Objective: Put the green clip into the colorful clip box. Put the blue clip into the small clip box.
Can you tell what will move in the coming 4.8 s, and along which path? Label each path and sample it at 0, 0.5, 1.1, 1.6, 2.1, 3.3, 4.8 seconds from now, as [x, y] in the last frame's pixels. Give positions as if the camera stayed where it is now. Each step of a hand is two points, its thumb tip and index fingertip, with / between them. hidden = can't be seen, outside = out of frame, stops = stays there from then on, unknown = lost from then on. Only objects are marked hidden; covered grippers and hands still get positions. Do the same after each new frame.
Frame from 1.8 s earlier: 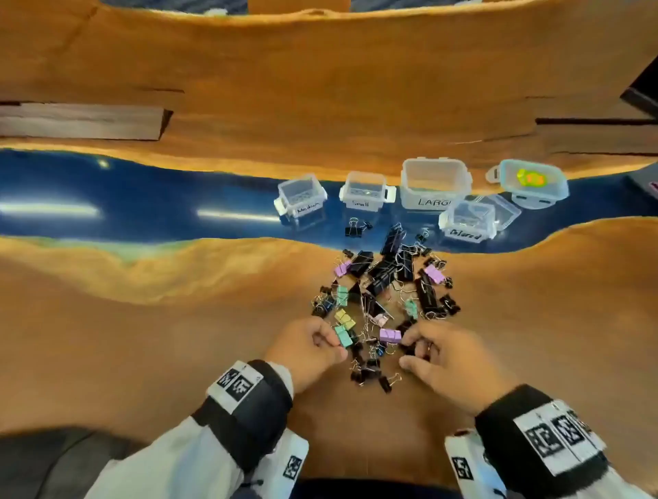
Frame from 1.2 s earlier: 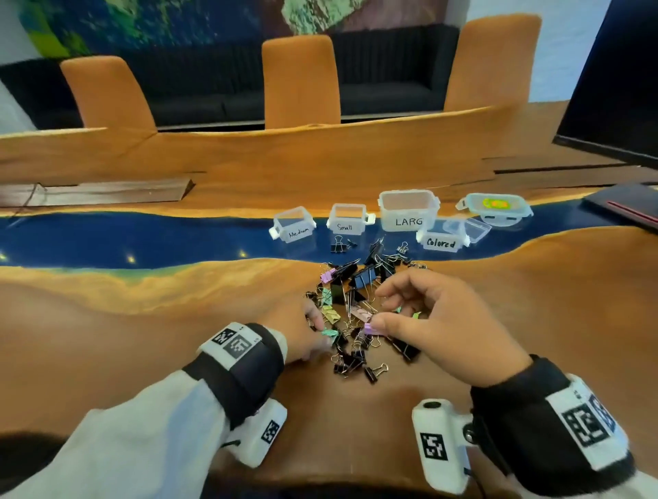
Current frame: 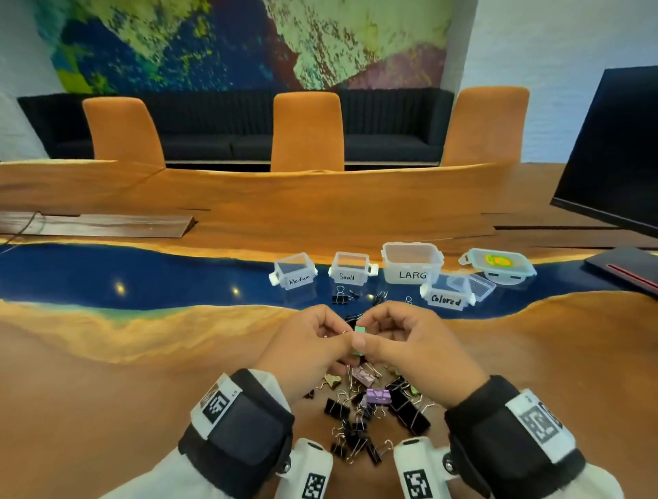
mint green binder clip: [360, 331] [354, 344] [361, 331] [361, 321] [339, 312] hidden hidden
clear box labeled Colored: [447, 293] [447, 293] [447, 293] [447, 293] [447, 293] [420, 307] [455, 291]
left hand: [363, 340]/[348, 335] [351, 341]/[342, 334] [350, 329]/[357, 323] [372, 331]/[365, 317] [348, 322]/[348, 300] [378, 313]/[368, 288] [322, 384]/[322, 381]
right hand: [352, 339]/[357, 328] [370, 348]/[360, 331] [380, 342]/[375, 324] [375, 331]/[369, 308] [393, 300]/[400, 292] [431, 329]/[411, 279] [378, 325]/[376, 297]

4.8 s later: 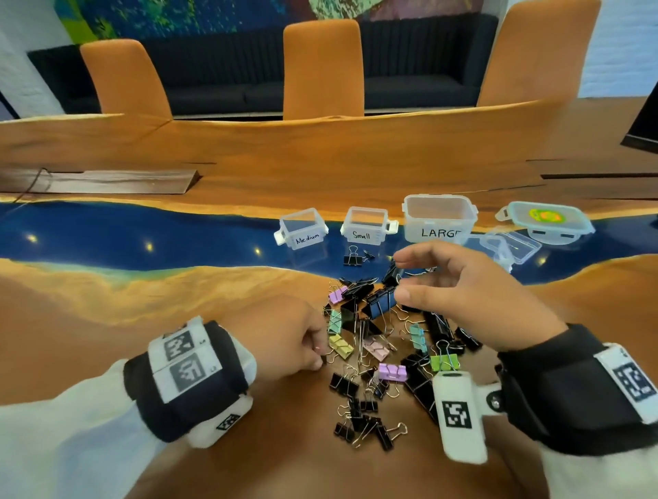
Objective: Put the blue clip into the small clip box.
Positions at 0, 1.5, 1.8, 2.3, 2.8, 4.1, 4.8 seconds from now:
small dark binder clip: [323, 359] [389, 285] [382, 276] [367, 286] [342, 289] hidden hidden
clear box labeled Small: [367, 225] [367, 225] [367, 225] [367, 225] [367, 225] [353, 244] [366, 213]
left hand: [327, 357]/[328, 354] [370, 306]/[386, 279] [370, 291]/[377, 258] [380, 298]/[371, 285] [355, 300]/[348, 290] [338, 217]/[341, 222] [301, 220]/[301, 236]
right hand: [394, 295]/[393, 260] [397, 280]/[393, 270] [398, 280]/[390, 266] [383, 281]/[377, 270] [361, 274]/[365, 261] [362, 261]/[344, 212] [376, 227]/[370, 194]

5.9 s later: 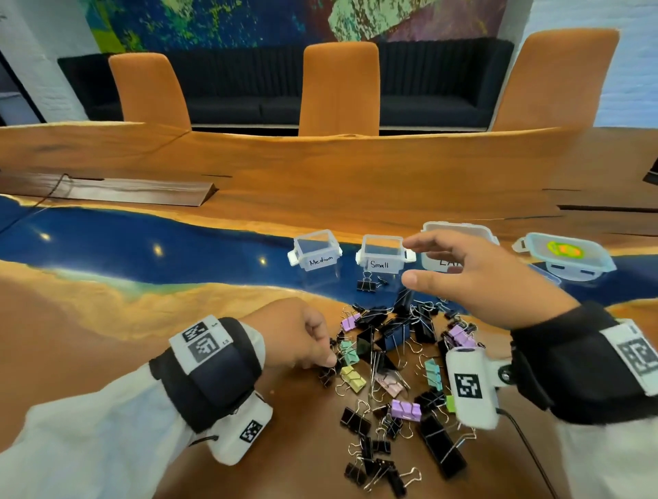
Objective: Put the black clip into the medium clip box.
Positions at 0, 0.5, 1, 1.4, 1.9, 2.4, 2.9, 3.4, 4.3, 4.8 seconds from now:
small dark binder clip: [328, 374] [354, 302] [376, 279] [369, 277] [368, 304] [352, 297] [314, 275] [314, 250] hidden hidden
left hand: [340, 361]/[325, 356] [353, 285]/[353, 289] [367, 278]/[369, 280] [349, 270]/[366, 258] [367, 309]/[360, 307] [347, 301]/[355, 289] [315, 278]/[323, 267] [316, 258]/[319, 242] [315, 266]/[315, 268] [365, 416]/[363, 399]
right hand: [409, 279]/[399, 243] [360, 316]/[357, 296] [367, 290]/[381, 307] [373, 285]/[380, 299] [373, 303]/[370, 316] [367, 299]/[362, 310] [388, 265]/[384, 228] [385, 269]/[378, 225] [394, 266]/[389, 233] [397, 270]/[400, 226]

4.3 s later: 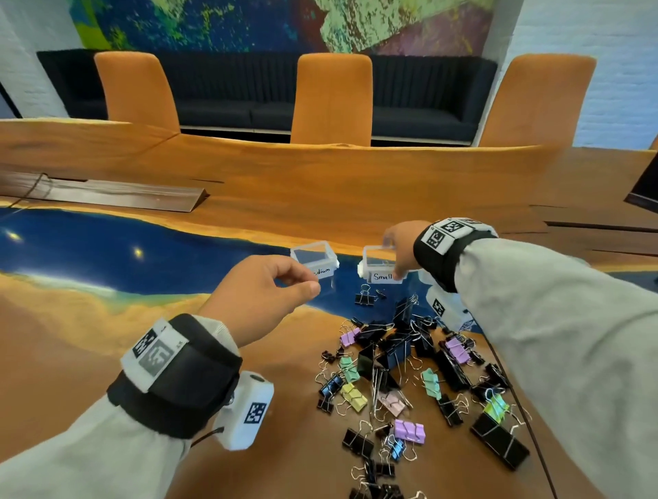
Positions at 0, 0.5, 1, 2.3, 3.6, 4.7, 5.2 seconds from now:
medium black binder clip: [358, 443] [358, 443] [355, 453] [392, 320] [320, 287] [265, 271] [309, 272]
clear box labeled Medium: [315, 260] [315, 260] [315, 260] [315, 260] [315, 260] [298, 263] [307, 286]
left hand: [318, 281]/[318, 284] [371, 439]/[367, 421] [363, 441]/[362, 433] [368, 309]/[387, 298] [308, 289]/[312, 284] [260, 278]/[260, 269] [301, 265]/[292, 279]
right hand: [393, 279]/[387, 246] [403, 287]/[404, 242] [396, 330]/[395, 287] [405, 336]/[403, 313] [369, 287]/[359, 262] [314, 283]/[304, 242] [305, 317]/[323, 268]

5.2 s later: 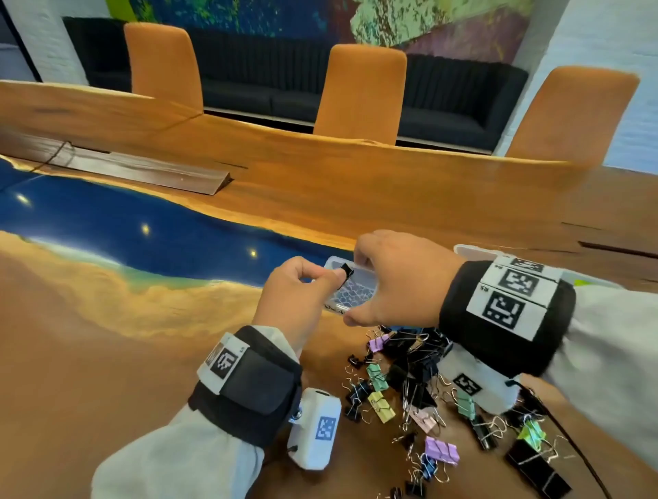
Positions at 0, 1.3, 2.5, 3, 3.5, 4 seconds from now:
clear box labeled Medium: [351, 288] [641, 414] outside stops
medium black binder clip: hidden hidden [478, 364] [486, 374] [507, 370] [486, 381]
left hand: [340, 264]/[328, 278] [408, 388]/[403, 386] [489, 354]/[469, 332] [467, 392]/[492, 355] [501, 397]/[474, 364] [492, 391]/[490, 371]
right hand: [343, 320]/[363, 270] [600, 384]/[586, 320] [488, 373]/[489, 356] [507, 364]/[502, 370] [533, 356]/[523, 363] [492, 407]/[497, 360]

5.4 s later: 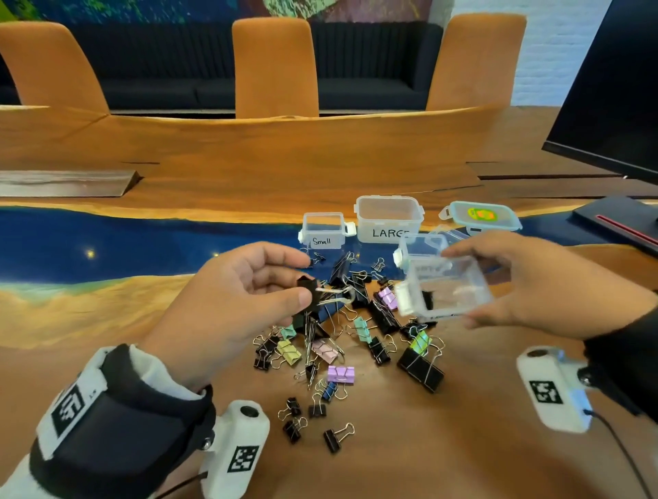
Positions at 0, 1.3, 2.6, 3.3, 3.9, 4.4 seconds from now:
clear box labeled Medium: [445, 288] [424, 298] [467, 277] [461, 290] [346, 307] [315, 311]
left hand: [308, 300]/[312, 266] [306, 300]/[317, 280] [305, 314]/[314, 292] [341, 325]/[350, 303] [363, 348]/[354, 269] [335, 349]/[326, 270]
right hand: [461, 333]/[435, 257] [450, 327]/[442, 313] [488, 288]/[470, 250] [461, 321]/[466, 289] [382, 279]/[391, 256] [448, 295]/[443, 279]

